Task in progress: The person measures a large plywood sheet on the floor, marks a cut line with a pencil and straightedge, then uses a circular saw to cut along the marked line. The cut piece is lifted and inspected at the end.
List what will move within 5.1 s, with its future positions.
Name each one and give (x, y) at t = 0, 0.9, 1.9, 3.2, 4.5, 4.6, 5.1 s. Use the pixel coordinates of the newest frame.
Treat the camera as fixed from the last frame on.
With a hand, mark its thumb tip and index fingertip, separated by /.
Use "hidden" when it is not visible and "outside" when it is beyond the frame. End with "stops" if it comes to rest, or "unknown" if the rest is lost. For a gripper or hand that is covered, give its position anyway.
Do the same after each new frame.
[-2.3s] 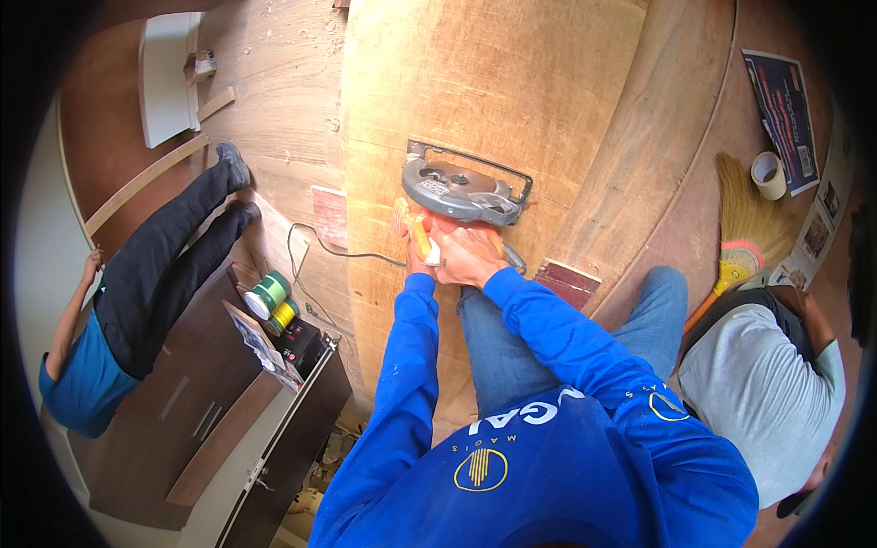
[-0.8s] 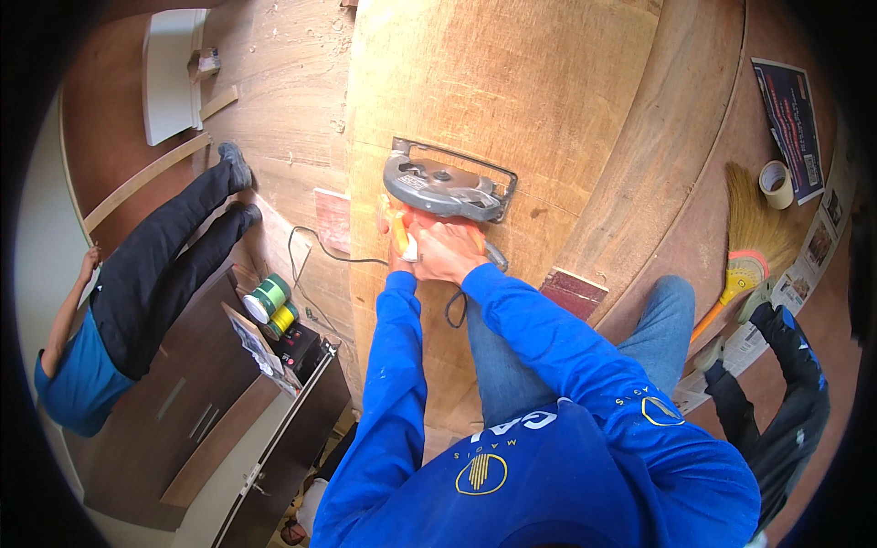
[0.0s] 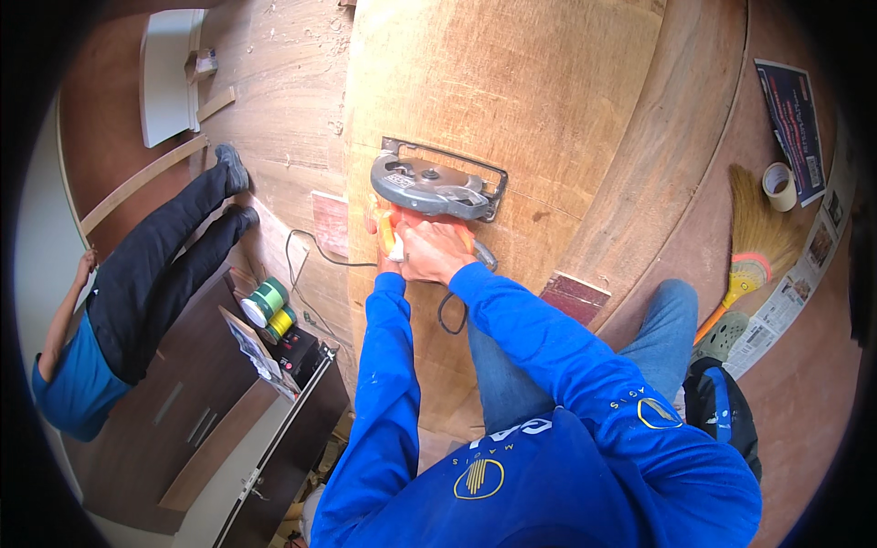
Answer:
orange circular saw: (430, 199) (418, 195) (403, 194) (388, 185) (373, 179) (370, 178) (349, 161)
left hand: (409, 240)/(397, 231) (399, 241)/(388, 230) (387, 234)/(375, 223) (378, 230)/(364, 219) (371, 225)/(358, 214) (369, 224)/(356, 213) (344, 193)/(344, 186)
right hand: (406, 261)/(410, 236) (393, 252)/(397, 232) (375, 255)/(383, 233) (359, 232)/(367, 226) (340, 232)/(350, 216) (338, 230)/(346, 217) (326, 216)/(334, 201)

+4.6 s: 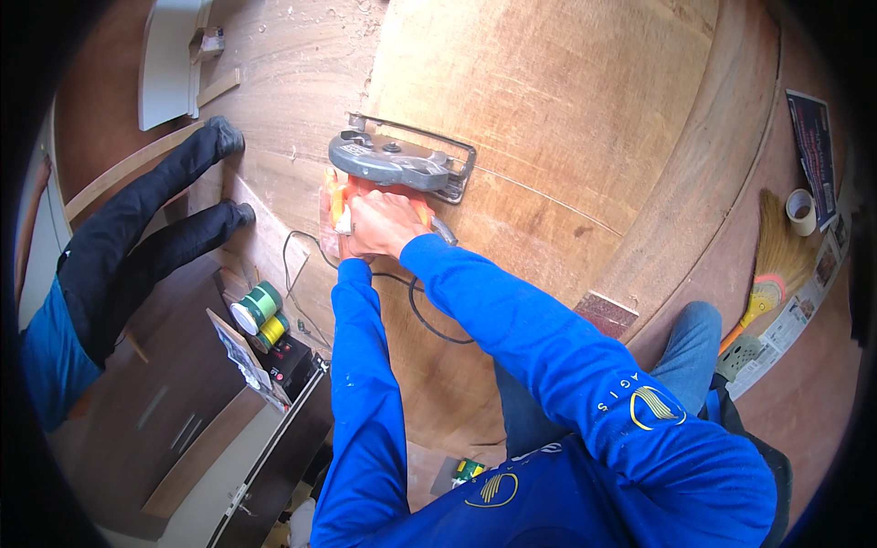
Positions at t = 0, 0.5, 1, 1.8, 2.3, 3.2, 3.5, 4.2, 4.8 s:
orange circular saw: (392, 175) (366, 157) (428, 221) (379, 363) (367, 380) (361, 370) stops
cut plywood piece: (545, 82) (545, 82) (545, 82) (545, 82) (545, 82) (545, 82) (545, 82) (553, 48) (629, 20)
left hand: (383, 228)/(367, 214) (357, 191)/(356, 184) (462, 207)/(430, 193) (477, 352)/(440, 355) (493, 347)/(448, 362) (486, 353)/(444, 361) (485, 374)/(484, 376) (412, 93)/(393, 89) (429, 96)/(437, 93)
right hand: (355, 233)/(364, 218) (340, 216)/(349, 199) (445, 234)/(444, 211) (404, 352)/(395, 335) (395, 373)/(382, 358) (461, 368)/(457, 355) (654, 187)/(653, 194) (624, 183)/(634, 196) (742, 183)/(727, 195)

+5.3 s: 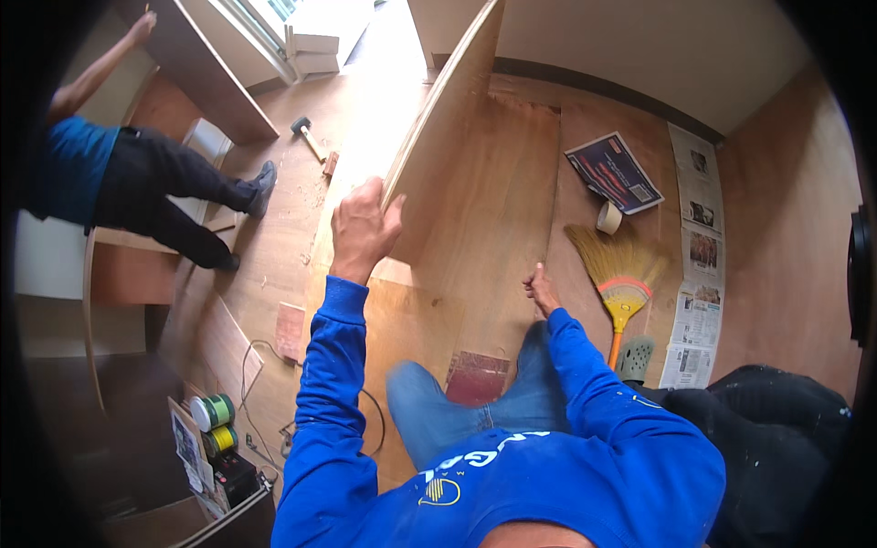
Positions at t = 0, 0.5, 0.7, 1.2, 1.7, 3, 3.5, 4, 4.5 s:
cut plywood piece: (441, 130) (482, 145) (491, 143) (443, 258) (404, 295) (403, 311) (454, 311) (474, 288) (480, 289)
left hand: (402, 189)/(379, 189) (438, 203)/(431, 187) (444, 204)/(436, 184) (291, 263)/(291, 270) (267, 352)/(274, 361) (320, 378)/(326, 386) (426, 406)/(434, 400) (462, 447)/(477, 435) (454, 432)/(476, 432)
right hand: (539, 262)/(524, 285) (592, 325)/(570, 337) (591, 324)/(570, 336) (556, 318)/(521, 324) (486, 378)/(462, 369) (481, 397)/(472, 386) (624, 296)/(622, 288) (634, 297)/(627, 296) (635, 295)/(628, 294)

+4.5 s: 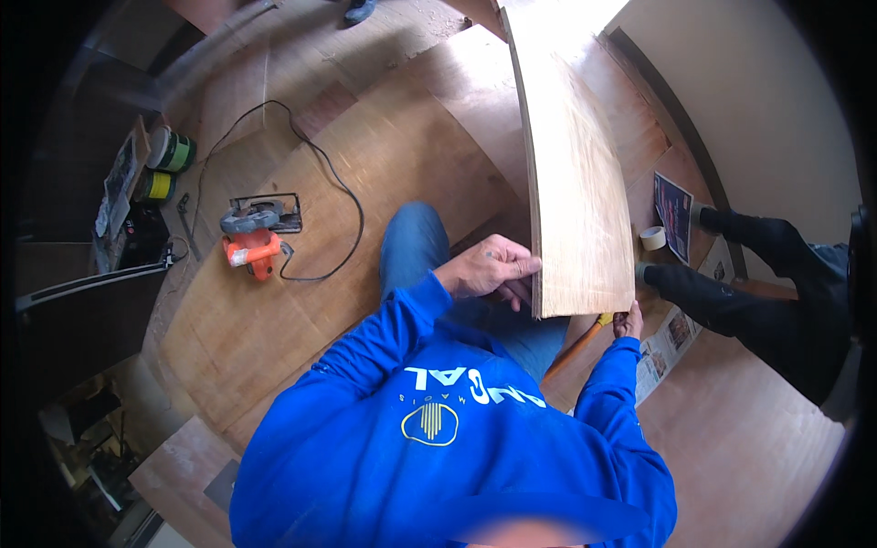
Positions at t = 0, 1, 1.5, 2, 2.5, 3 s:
cut plywood piece: (575, 185) (548, 201) (510, 176) (574, 195) (592, 185) (594, 186)
left hand: (540, 263)/(543, 281) (362, 190)/(366, 194) (288, 89)/(288, 100) (361, 190)/(367, 203) (523, 315)/(519, 281) (499, 299)/(483, 272)
right hand: (633, 297)/(627, 293) (614, 308)/(609, 296) (576, 336)/(575, 302) (657, 324)/(651, 301) (622, 272)/(619, 261) (625, 249)/(616, 238)

